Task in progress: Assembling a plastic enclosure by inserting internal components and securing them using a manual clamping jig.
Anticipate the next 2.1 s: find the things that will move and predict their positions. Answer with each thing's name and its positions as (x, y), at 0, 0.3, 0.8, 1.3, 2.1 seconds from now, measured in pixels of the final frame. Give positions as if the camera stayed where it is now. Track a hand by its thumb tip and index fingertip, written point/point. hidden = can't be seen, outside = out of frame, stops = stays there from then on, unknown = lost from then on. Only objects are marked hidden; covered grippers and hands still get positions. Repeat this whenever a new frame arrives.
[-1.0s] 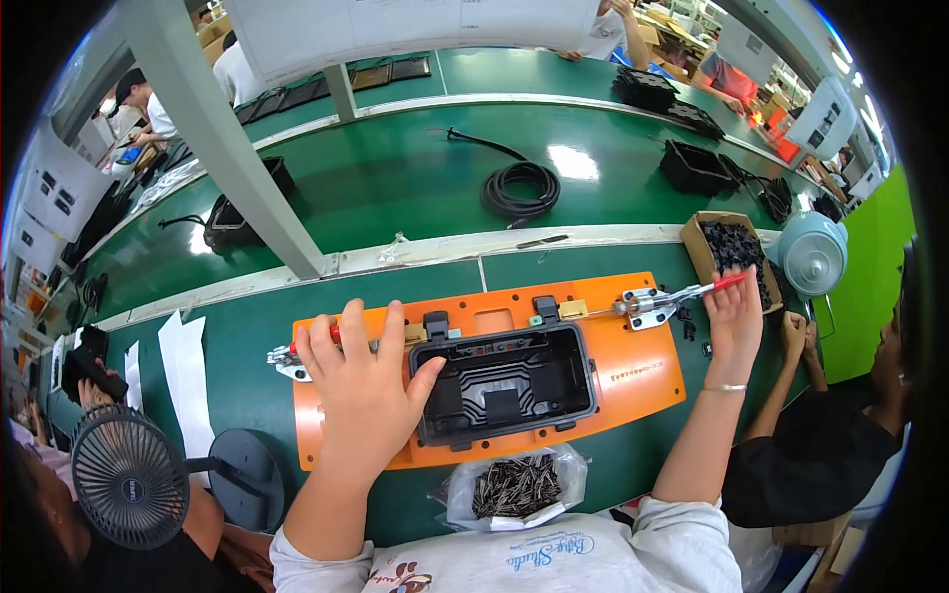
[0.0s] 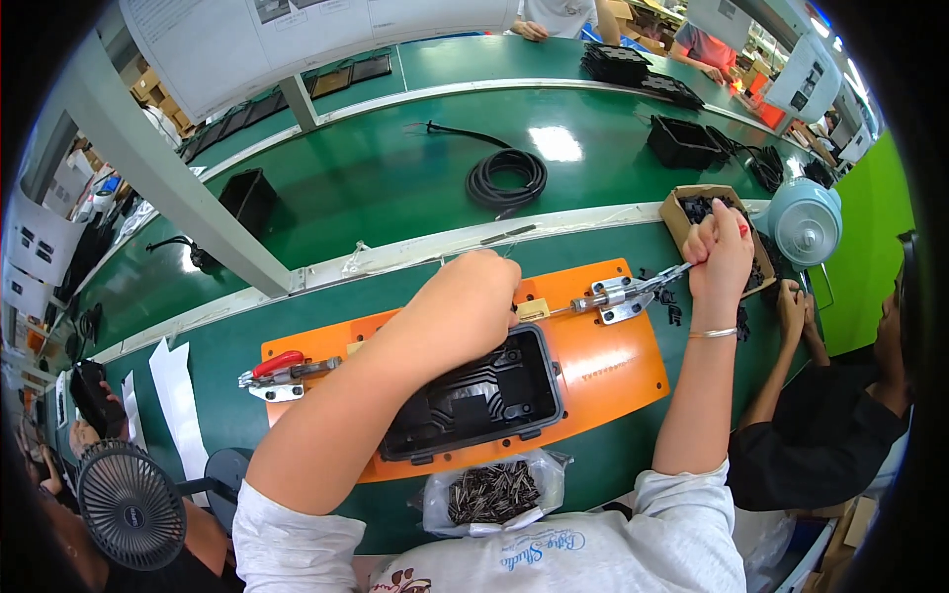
red-handled toggle clamp lever: (715, 249) (658, 257) (594, 285) (700, 242) (695, 283)
red-handled toggle clamp lever: (276, 365) (276, 365) (276, 365) (205, 373) (199, 397)
left hand: (503, 317)/(505, 289) (502, 322)/(502, 294) (490, 322)/(479, 293) (167, 327)/(167, 314) (380, 390)/(350, 306)
right hand: (719, 198)/(725, 234) (643, 209)/(660, 246) (570, 255)/(593, 273) (680, 194)/(687, 210) (552, 362)/(581, 342)

